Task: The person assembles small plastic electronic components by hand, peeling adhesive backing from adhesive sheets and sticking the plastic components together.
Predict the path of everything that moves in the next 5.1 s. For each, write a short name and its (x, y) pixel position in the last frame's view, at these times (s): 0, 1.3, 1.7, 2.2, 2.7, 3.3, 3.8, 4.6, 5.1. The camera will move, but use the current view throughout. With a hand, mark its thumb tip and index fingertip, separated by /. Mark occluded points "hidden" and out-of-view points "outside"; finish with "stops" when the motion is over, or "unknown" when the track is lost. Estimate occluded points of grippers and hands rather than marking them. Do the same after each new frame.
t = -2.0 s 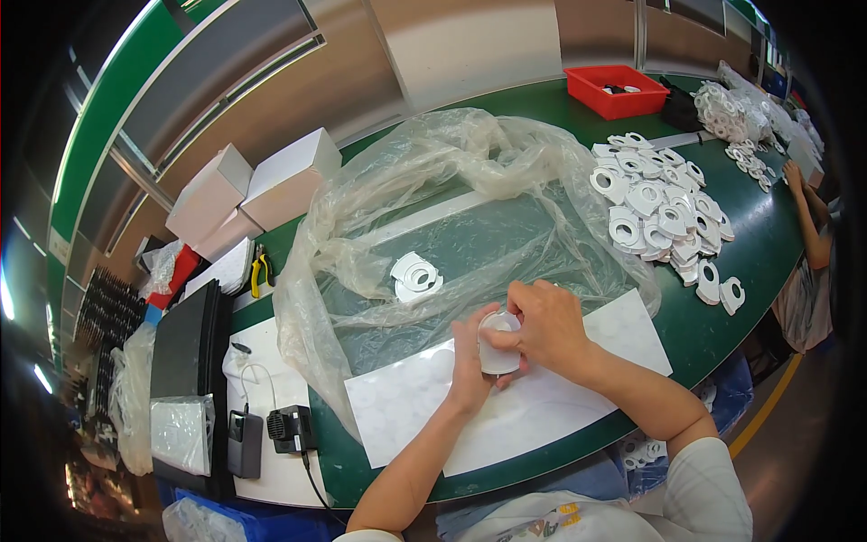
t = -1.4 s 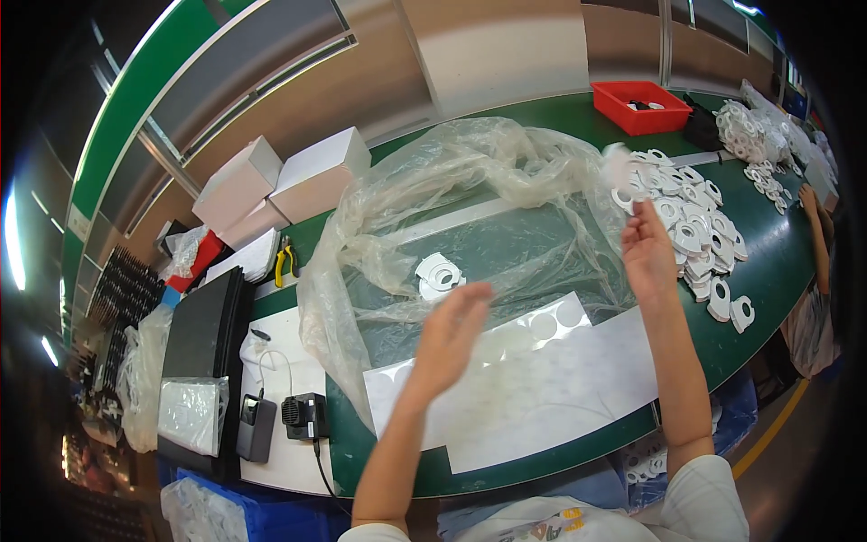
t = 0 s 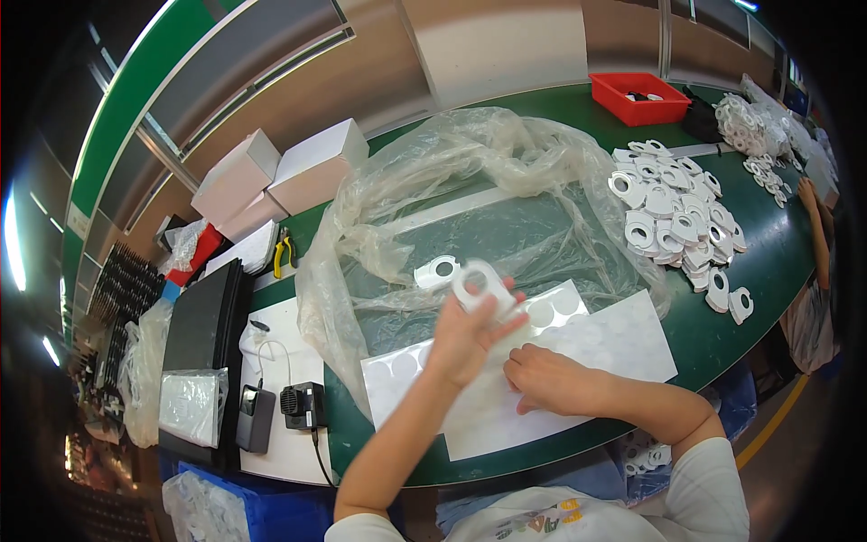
white plastic housing with round hole: (482, 289) (503, 307) (502, 305) (501, 303) (505, 303) (512, 302) (522, 306) (530, 309) hidden
translucent adhesive ring: hidden (512, 266) (497, 288) (496, 288) (499, 287) (504, 290) (516, 293) (529, 295) hidden
left hand: (494, 296)/(487, 284) (485, 286)/(516, 297) (469, 285)/(513, 288) (469, 285)/(512, 289) (474, 283)/(515, 288) (508, 293)/(517, 289) (517, 291)/(531, 291) (487, 283)/(541, 294) (425, 266)/(422, 249)
right hand: (526, 410)/(520, 379) (530, 262)/(534, 241) (515, 288)/(521, 266) (514, 288)/(520, 271) (515, 289)/(525, 273) (519, 286)/(522, 266) (534, 282)/(528, 281) (543, 286)/(543, 277) (585, 227)/(586, 219)

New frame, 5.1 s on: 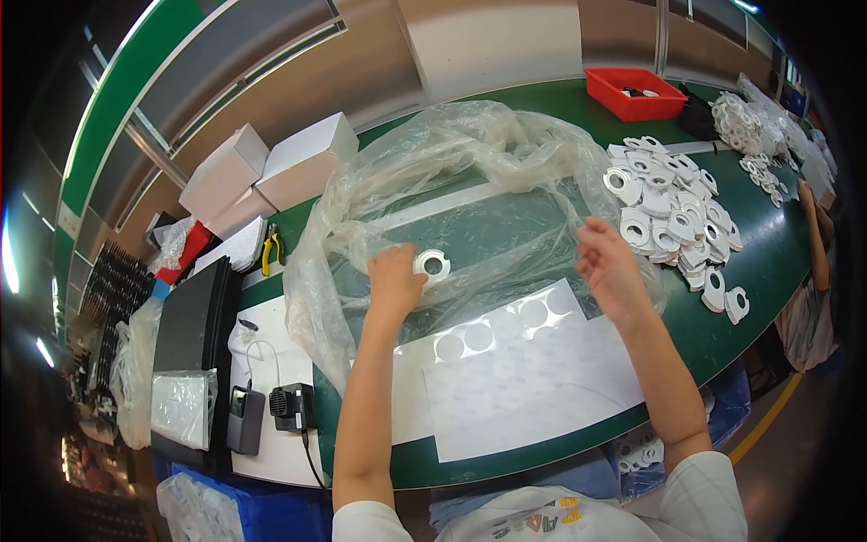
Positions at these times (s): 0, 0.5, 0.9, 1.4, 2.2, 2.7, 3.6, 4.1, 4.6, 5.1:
white plastic housing with round hole: (428, 267) (433, 211) (504, 310) (504, 309) (504, 323) (503, 322) (508, 321) stops
left hand: (416, 271)/(413, 252) (427, 253)/(438, 213) (486, 309)/(502, 293) (472, 288)/(514, 286) (471, 301)/(512, 299) (469, 300)/(510, 304) (477, 299)/(515, 302) (476, 299)/(514, 302) (476, 299)/(513, 303) (510, 309)/(519, 300)
right hand: (588, 231)/(588, 223) (523, 358)/(520, 348) (529, 428)/(523, 407) (528, 414)/(523, 402) (515, 303)/(523, 292) (514, 308)/(524, 295) (520, 305)/(535, 295) (521, 304)/(535, 294) (521, 306)/(537, 297) (528, 307)/(530, 298)

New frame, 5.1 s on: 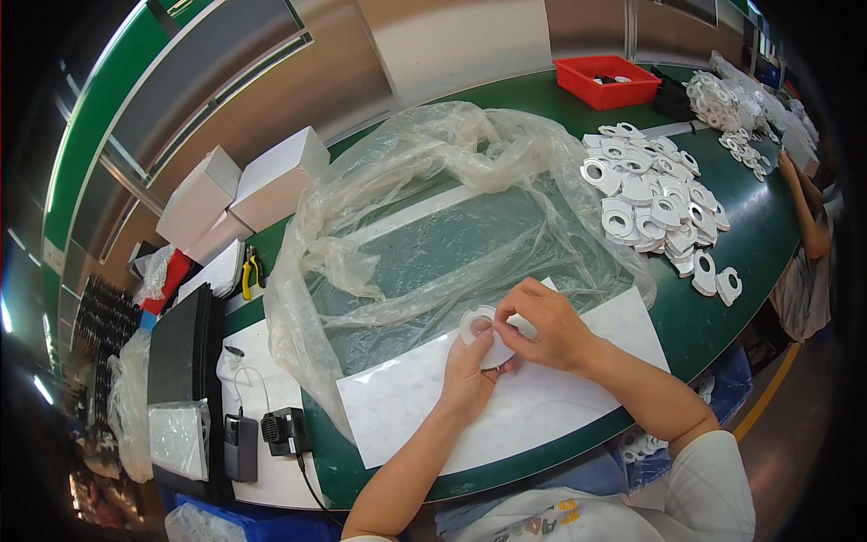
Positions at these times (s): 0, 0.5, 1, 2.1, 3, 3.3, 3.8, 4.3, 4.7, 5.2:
white plastic housing with round hole: (489, 340) (501, 344) (512, 348) hidden hidden hidden hidden hidden hidden hidden
white adhesive sheet: (547, 389) (547, 389) (547, 389) (547, 389) outside outside (93, 419) (154, 437) hidden hidden
glossy white adhesive sheet with circle cutouts: (412, 385) (412, 385) (412, 385) (412, 385) (422, 402) (428, 414) (138, 375) (176, 414) hidden hidden
translucent adhesive ring: (480, 327) (495, 332) (511, 332) hidden hidden hidden hidden hidden hidden hidden
large heap of white plastic housings: (661, 203) (661, 203) (661, 203) (661, 203) (661, 203) (661, 203) (661, 203) (661, 203) (730, 218) (728, 225)
left hand: (486, 330)/(495, 318) (501, 335)/(514, 322) (450, 328)/(521, 326) unknown
right hand: (505, 327)/(506, 319) (514, 317)/(509, 313) (510, 336)/(531, 317) (700, 475)/(720, 432) outside outside (690, 492)/(706, 468) (773, 386)/(791, 354) (793, 196)/(793, 180) (766, 191)/(761, 179)

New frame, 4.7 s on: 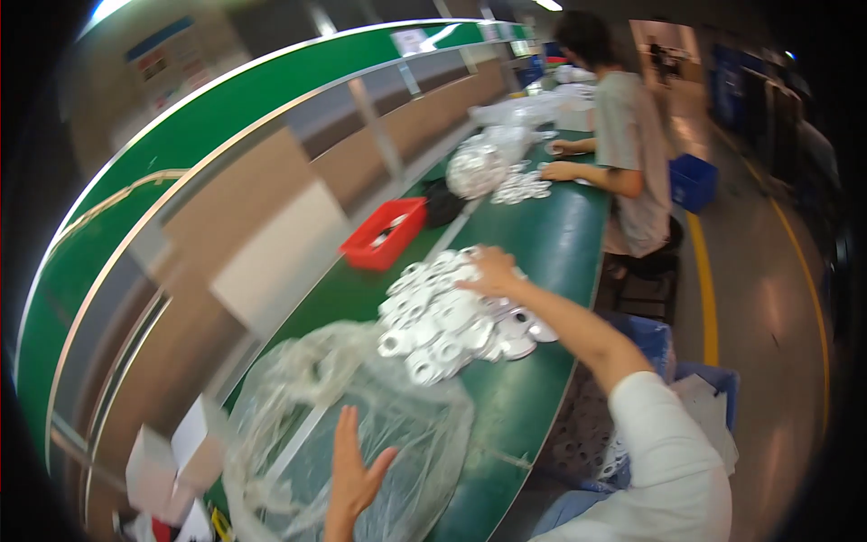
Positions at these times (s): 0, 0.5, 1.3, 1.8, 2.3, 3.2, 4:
large heap of white plastic housings: (458, 317) (471, 317) (571, 317) (620, 376) (579, 351) hidden hidden
small heap of white plastic housings: hidden (418, 292) (418, 292) (418, 292) (418, 292) (418, 292) (446, 269)
left hand: (394, 452)/(351, 410) (501, 325)/(461, 290) (598, 333)/(591, 289) (623, 375)/(625, 347) (606, 338)/(598, 318) (562, 288)/(551, 274) (453, 234)/(438, 235)
right hand: (456, 287)/(466, 257) (469, 271)/(467, 258) (598, 278)/(594, 274) (638, 359)/(643, 346) (586, 349)/(604, 344) (577, 281)/(577, 280) (445, 233)/(442, 223)

